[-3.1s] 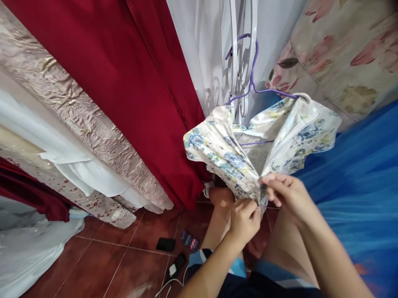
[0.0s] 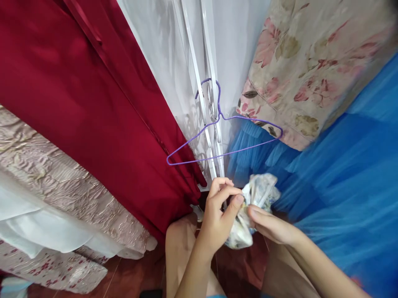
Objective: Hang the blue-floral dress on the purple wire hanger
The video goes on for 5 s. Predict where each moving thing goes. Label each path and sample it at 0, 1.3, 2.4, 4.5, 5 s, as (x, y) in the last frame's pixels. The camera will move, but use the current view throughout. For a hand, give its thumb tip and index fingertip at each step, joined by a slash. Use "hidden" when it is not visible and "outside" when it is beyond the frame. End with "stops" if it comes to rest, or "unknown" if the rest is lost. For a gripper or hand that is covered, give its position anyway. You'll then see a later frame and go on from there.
blue-floral white dress: (250, 209) (220, 193) (223, 196) hidden (204, 208)
left hand: (240, 196)/(242, 197) (159, 174)/(163, 175) (180, 141)/(186, 140) unknown
right hand: (249, 211)/(243, 223) (238, 163)/(250, 169) (240, 167)/(245, 174) unknown

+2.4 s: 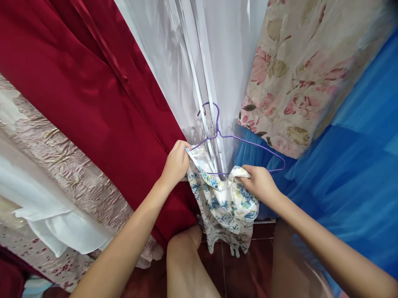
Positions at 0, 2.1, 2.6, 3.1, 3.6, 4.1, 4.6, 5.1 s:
blue-floral white dress: (224, 203) hidden (207, 214) (199, 212) (211, 202) (210, 201) (204, 211) (209, 185)
purple wire hanger: (223, 145) hidden hidden (200, 148) stops

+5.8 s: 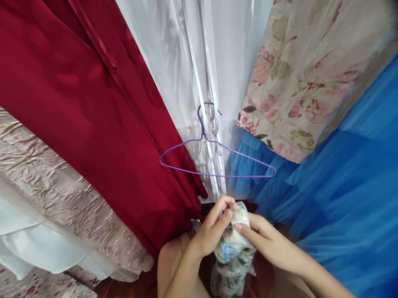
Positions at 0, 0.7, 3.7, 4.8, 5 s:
blue-floral white dress: (233, 247) (235, 214) (224, 214) (224, 202) (218, 214)
left hand: (236, 213)/(241, 212) (206, 220)/(205, 224) (228, 245)/(227, 230) (238, 254)/(242, 258) (240, 269)/(244, 270)
right hand: (234, 228)/(233, 237) (228, 152)/(232, 156) (233, 247)/(234, 246) (241, 219)/(248, 229) (239, 186)/(245, 193)

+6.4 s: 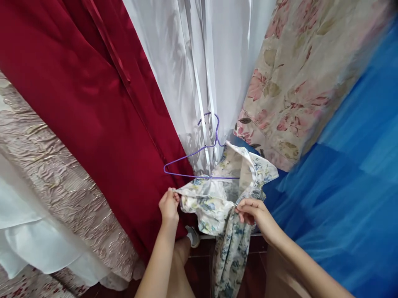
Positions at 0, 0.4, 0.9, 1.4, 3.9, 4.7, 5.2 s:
blue-floral white dress: (230, 203) (246, 199) (250, 195) (262, 262) (263, 234) (213, 218) (196, 212)
left hand: (174, 184)/(176, 191) (239, 199)/(242, 210) (242, 208)/(247, 218) (237, 250)/(240, 253) (203, 153)/(204, 155) unknown
right hand: (239, 206)/(240, 214) (247, 206)/(244, 187) (255, 208)/(249, 203) (257, 242)/(253, 237) unknown

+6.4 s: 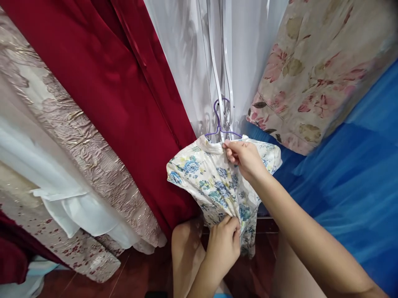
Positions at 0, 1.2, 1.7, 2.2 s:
blue-floral white dress: (224, 186) (240, 184) (249, 230) (271, 204)
left hand: (236, 232)/(239, 236) (192, 174)/(192, 177) (248, 186)/(250, 186) (248, 209)/(251, 205)
right hand: (226, 142)/(227, 151) (242, 191)/(249, 197) (249, 206)/(247, 214) (269, 146)/(277, 158)

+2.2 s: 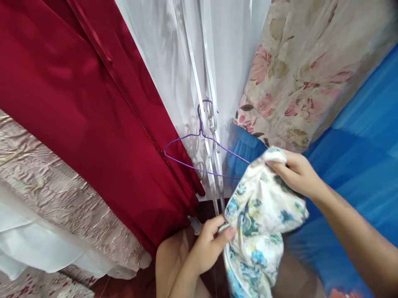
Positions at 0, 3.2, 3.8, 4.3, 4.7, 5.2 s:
blue-floral white dress: (261, 223) (205, 197) (206, 200) (229, 193) (227, 197) (224, 196)
right hand: (257, 155)/(266, 168) (228, 226)/(227, 224) (226, 226)/(232, 238) (236, 233)/(242, 252) (228, 234)/(236, 244) (237, 238)/(239, 250)

